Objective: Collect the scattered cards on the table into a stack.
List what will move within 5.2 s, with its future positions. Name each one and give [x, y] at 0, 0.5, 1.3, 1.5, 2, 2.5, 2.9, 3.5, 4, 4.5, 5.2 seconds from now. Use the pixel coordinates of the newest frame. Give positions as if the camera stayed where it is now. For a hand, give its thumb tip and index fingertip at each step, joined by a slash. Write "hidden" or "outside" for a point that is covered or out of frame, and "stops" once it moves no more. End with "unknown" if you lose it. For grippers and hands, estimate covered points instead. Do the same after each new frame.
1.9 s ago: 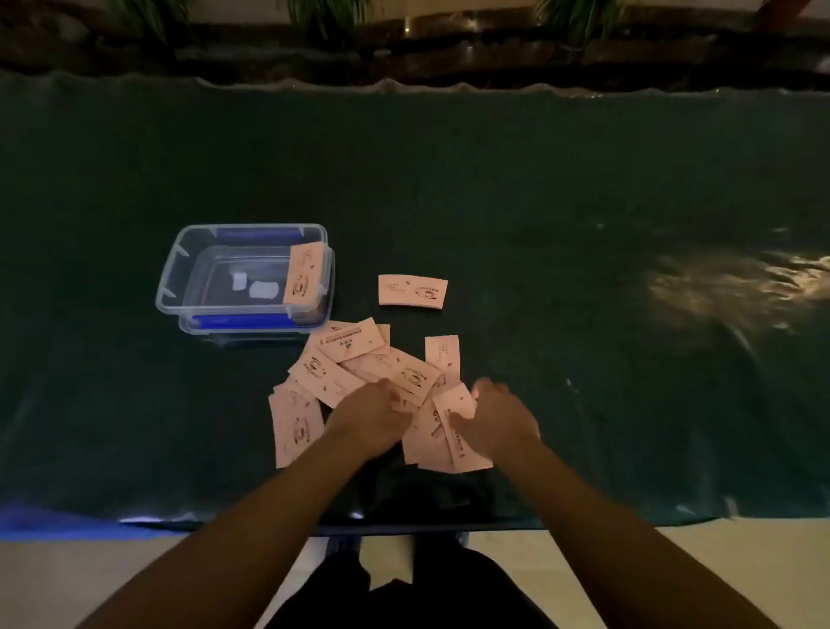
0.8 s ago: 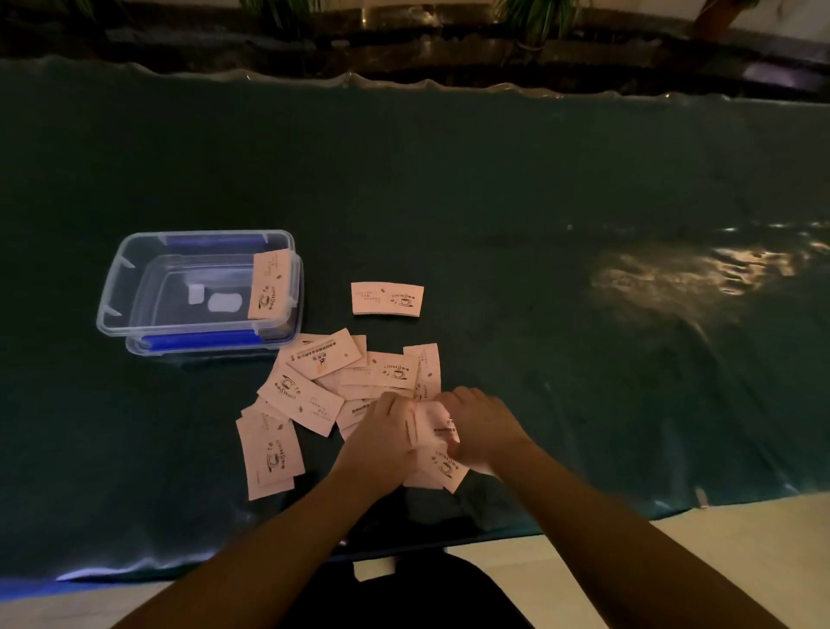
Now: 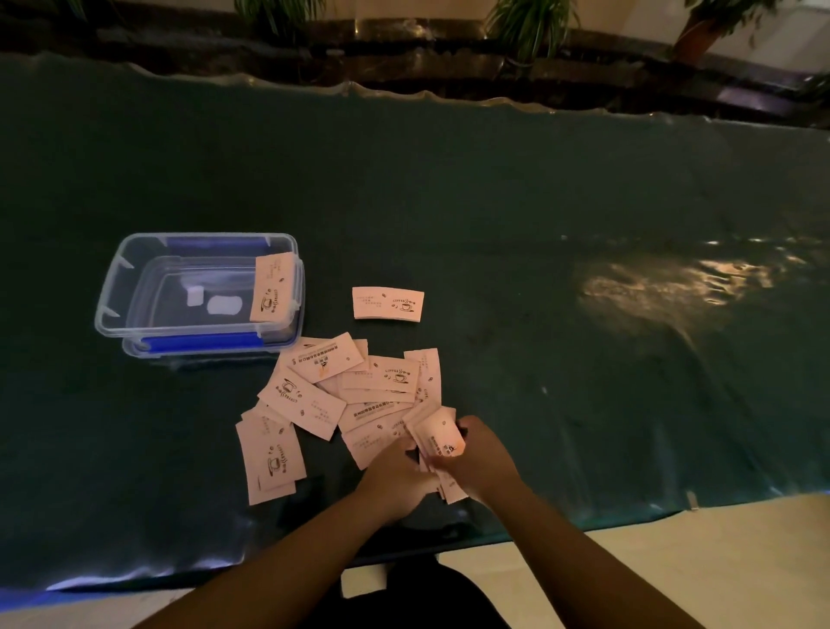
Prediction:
bunch of pink cards: [437, 441] [451, 444] [465, 430] [451, 430] [465, 414] [439, 384] [449, 377] [386, 375] [391, 404] [401, 432] [402, 381]
left hand: [445, 474]/[439, 448] [434, 476]/[436, 451] [417, 423]/[428, 405] [407, 417]/[428, 401] [409, 405]/[408, 389] [399, 429]/[406, 394] [392, 449]/[394, 431] [392, 465]/[384, 465] [389, 453]/[385, 443] [393, 437]/[397, 426] [345, 390]/[349, 352]
right hand: [428, 462]/[453, 429] [446, 459]/[459, 444] [470, 434]/[476, 414] [470, 435]/[467, 398] [464, 401]/[459, 404] [424, 379]/[437, 378] [440, 372]/[451, 373] [389, 376]/[388, 366] [394, 404]/[381, 378] [402, 435]/[398, 412] [394, 371]/[390, 351]

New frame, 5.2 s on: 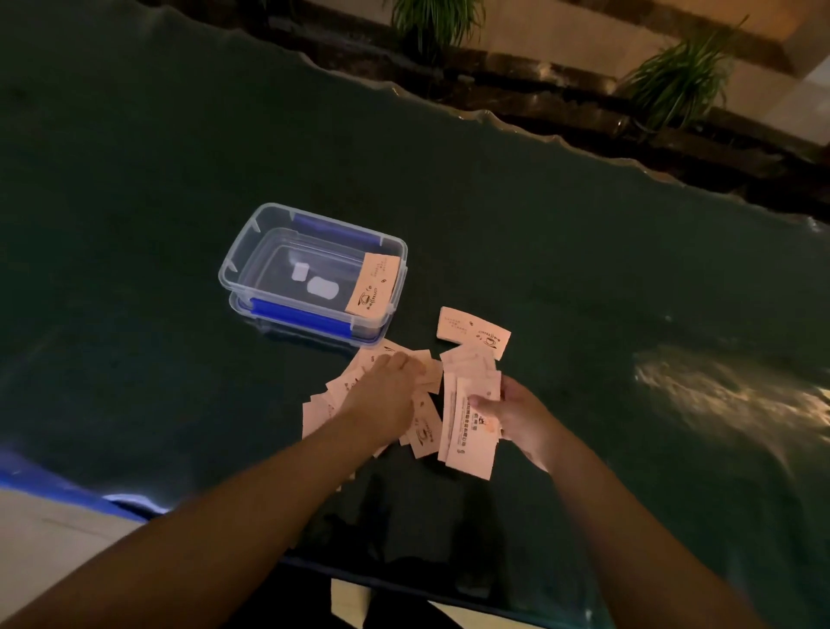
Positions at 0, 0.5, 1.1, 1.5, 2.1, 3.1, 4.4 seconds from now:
bunch of pink cards: [471, 415] [479, 421] [463, 412] [471, 398] [475, 408] [517, 416] [434, 419]
left hand: [414, 405]/[427, 369] [417, 389]/[417, 349] [446, 389]/[452, 391] [457, 374]/[467, 365] [435, 406]/[428, 380] [426, 524]/[420, 456] [419, 409]/[375, 385]
right hand: [468, 402]/[466, 381] [482, 413]/[483, 395] [469, 400]/[464, 386] [476, 384]/[478, 372] [480, 392]/[477, 387] [522, 402]/[524, 394] [428, 402]/[438, 394]

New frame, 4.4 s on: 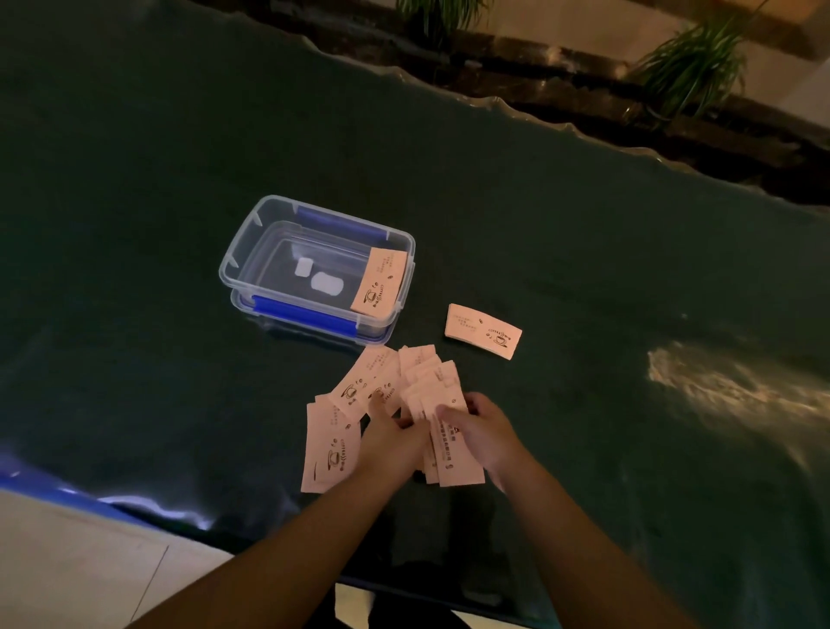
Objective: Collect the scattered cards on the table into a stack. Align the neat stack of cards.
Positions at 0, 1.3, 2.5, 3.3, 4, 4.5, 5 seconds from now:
bunch of pink cards: [444, 421] [410, 394] [352, 442] [415, 413] [505, 321] [499, 319] [491, 322]
left hand: [429, 412]/[383, 386] [391, 403]/[383, 384] [339, 412]/[327, 417] [417, 406]/[425, 394] [511, 329]/[503, 316] [478, 307]/[464, 310] [479, 304]/[459, 310]
right hand: [438, 404]/[447, 396] [411, 371]/[396, 379] [352, 416]/[356, 421] [427, 409]/[426, 387] [524, 335]/[543, 327] [512, 311]/[529, 311] [505, 313]/[517, 321]

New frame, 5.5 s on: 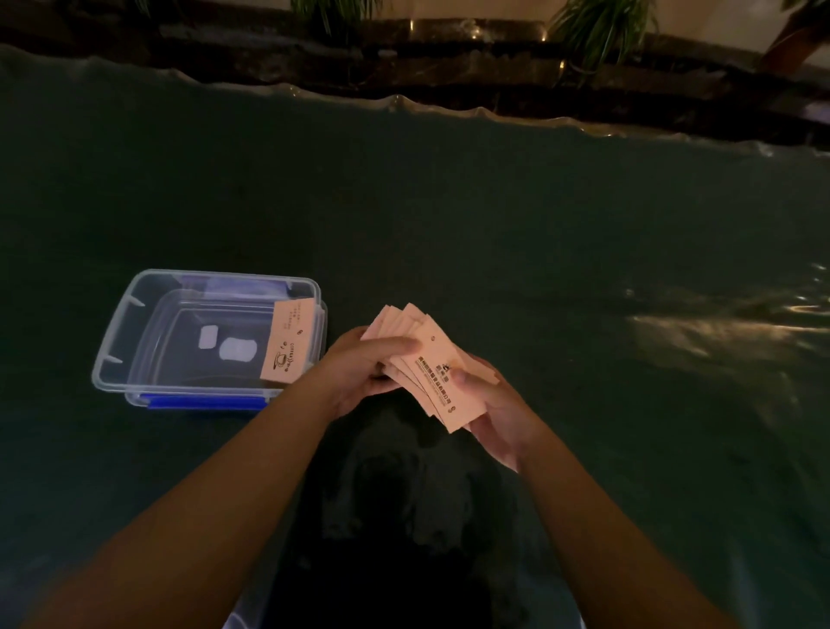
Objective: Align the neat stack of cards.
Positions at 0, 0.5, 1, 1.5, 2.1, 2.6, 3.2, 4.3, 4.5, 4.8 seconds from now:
bunch of pink cards: [429, 364] [415, 378] [415, 401] [408, 411] [401, 416] [398, 419] [399, 413] [412, 426] stops
left hand: [418, 349]/[408, 338] [433, 398]/[419, 347] [424, 452]/[414, 372] [431, 468]/[397, 360] [433, 470]/[388, 359] [425, 474]/[384, 367] [414, 449]/[397, 383] [400, 466]/[373, 364] [399, 464]/[381, 369] [398, 461]/[387, 365]
right hand: [446, 378]/[446, 361] [427, 425]/[438, 395] [410, 463]/[431, 367] [384, 466]/[424, 374] [372, 454]/[386, 381] [371, 467]/[377, 401] [415, 463]/[450, 374] [423, 472]/[457, 378] [420, 469]/[449, 380] [423, 462]/[457, 380]

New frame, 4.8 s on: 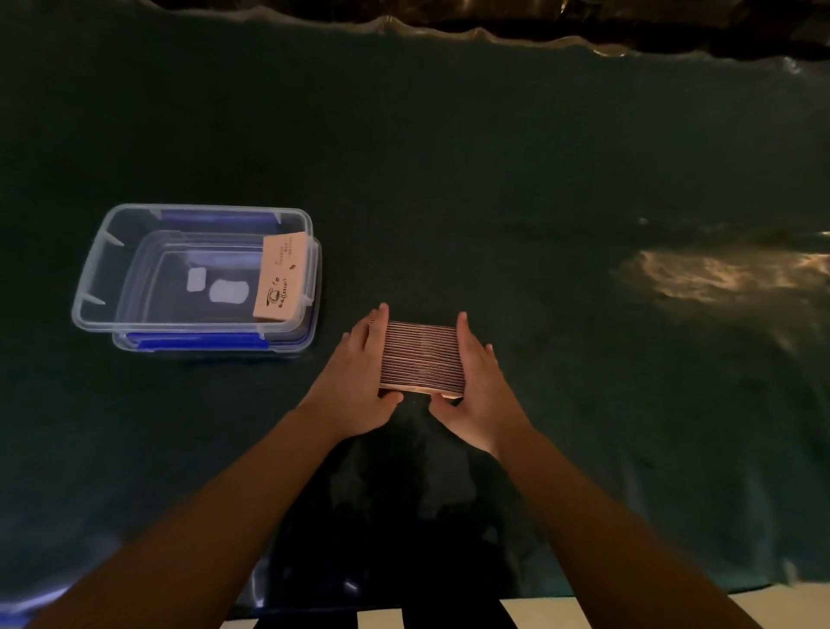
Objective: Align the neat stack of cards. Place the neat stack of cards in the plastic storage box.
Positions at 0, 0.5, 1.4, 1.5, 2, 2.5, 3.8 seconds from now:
bunch of pink cards: [421, 359] [420, 356] [411, 363] [413, 364] [410, 368] [363, 322] [206, 268]
left hand: [403, 397]/[387, 298] [410, 394]/[375, 307] [398, 404]/[380, 332] [397, 407]/[381, 333] [396, 412]/[383, 339] [332, 353]/[333, 282] [196, 246]/[206, 251]
right hand: [429, 397]/[462, 313] [431, 390]/[453, 325] [420, 403]/[452, 347] [419, 406]/[449, 349] [416, 411]/[442, 356] [368, 362]/[409, 270] [197, 255]/[220, 263]

